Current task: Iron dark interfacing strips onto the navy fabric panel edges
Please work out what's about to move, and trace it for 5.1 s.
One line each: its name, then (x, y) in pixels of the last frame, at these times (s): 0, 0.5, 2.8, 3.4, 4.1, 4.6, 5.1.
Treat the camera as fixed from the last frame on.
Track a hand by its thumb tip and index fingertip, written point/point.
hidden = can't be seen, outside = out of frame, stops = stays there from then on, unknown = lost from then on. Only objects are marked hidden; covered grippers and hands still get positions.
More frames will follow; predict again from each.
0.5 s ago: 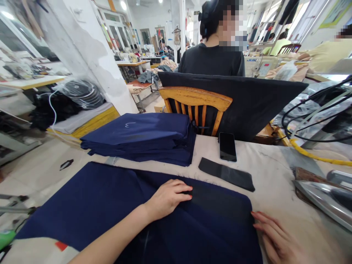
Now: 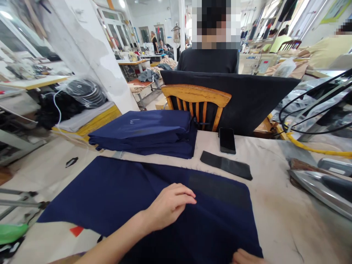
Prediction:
dark interfacing strip: (226, 165) (226, 165) (222, 197) (218, 185) (221, 189) hidden hidden
navy fabric panel: (149, 204) (150, 203) (147, 192) (147, 192) (151, 203) (150, 197) (150, 191)
left hand: (186, 200)/(197, 204) (214, 209)/(218, 211) (203, 189)/(203, 185) (193, 176)/(197, 167) (202, 237)/(210, 227) (229, 182)/(228, 182) (241, 166)/(239, 168)

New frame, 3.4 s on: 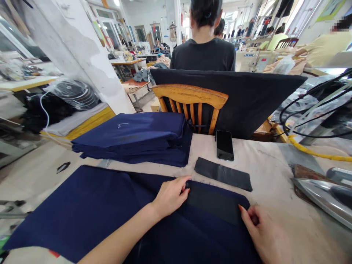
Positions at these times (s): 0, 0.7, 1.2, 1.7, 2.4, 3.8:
dark interfacing strip: (215, 202) (217, 210) hidden hidden hidden hidden
dark interfacing strip: (223, 174) (223, 174) (223, 174) (223, 173) (226, 172) (218, 207)
navy fabric panel: (132, 211) (137, 224) (138, 214) (139, 206) stops
left hand: (186, 189)/(191, 178) outside (227, 198)/(226, 197) (240, 176)/(238, 178) (235, 173)/(239, 176) (194, 196)/(197, 190)

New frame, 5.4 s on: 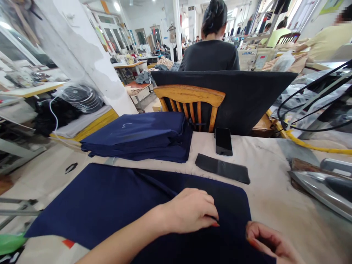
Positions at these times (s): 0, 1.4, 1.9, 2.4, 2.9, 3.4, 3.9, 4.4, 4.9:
dark interfacing strip: (223, 168) (204, 153) (210, 177) (215, 200) (214, 193) (216, 198) (216, 198) hidden hidden
navy fabric panel: (143, 209) (139, 200) (139, 200) (139, 200) (139, 200) (142, 214) (143, 211) (142, 201) (142, 201)
left hand: (217, 224)/(216, 223) (209, 149)/(207, 146) (201, 249)/(207, 257) (192, 190)/(195, 185) (187, 182)/(191, 173) (183, 214)/(192, 211) (220, 225)/(217, 224) (238, 178)/(236, 176) (239, 176)/(238, 176)

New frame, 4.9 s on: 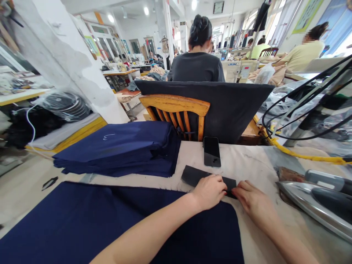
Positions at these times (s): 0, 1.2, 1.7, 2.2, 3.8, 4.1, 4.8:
dark interfacing strip: (211, 182) (181, 151) outside (202, 224) (212, 223) hidden hidden
navy fabric panel: (124, 222) (124, 222) (124, 222) (124, 222) (121, 236) (122, 225) (122, 225)
left hand: (226, 192)/(226, 191) (174, 149)/(179, 150) outside (175, 209)/(180, 203) (203, 236)/(202, 233) (214, 194)/(213, 191) (222, 180)/(227, 173)
right hand: (235, 191)/(233, 194) (224, 203)/(223, 193) outside (233, 228)/(238, 239) unknown

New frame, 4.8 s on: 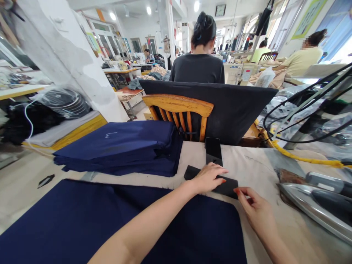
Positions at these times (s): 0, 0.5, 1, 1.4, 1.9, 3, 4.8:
dark interfacing strip: (213, 183) (213, 183) (213, 183) (215, 182) (180, 154) (202, 243) (205, 224)
navy fabric panel: (125, 221) (125, 221) (125, 221) (125, 221) (125, 221) (125, 221) (121, 243)
left hand: (225, 180)/(230, 173) (222, 184)/(229, 182) (230, 187)/(227, 181) (222, 178)/(224, 182) (177, 147)/(181, 153) (180, 232)/(183, 219) outside
right hand: (238, 193)/(236, 193) (240, 197)/(236, 194) (243, 187)/(241, 189) (245, 193)/(241, 190) (232, 200)/(229, 191) (235, 240)/(238, 250) unknown

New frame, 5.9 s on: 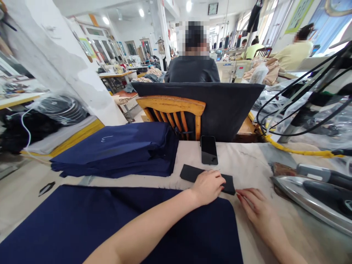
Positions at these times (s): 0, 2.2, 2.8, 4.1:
dark interfacing strip: (209, 180) (173, 253) (177, 230) (199, 214)
left hand: (224, 188)/(223, 185) (178, 243)/(183, 249) (177, 219)/(181, 221) (172, 203)/(176, 193)

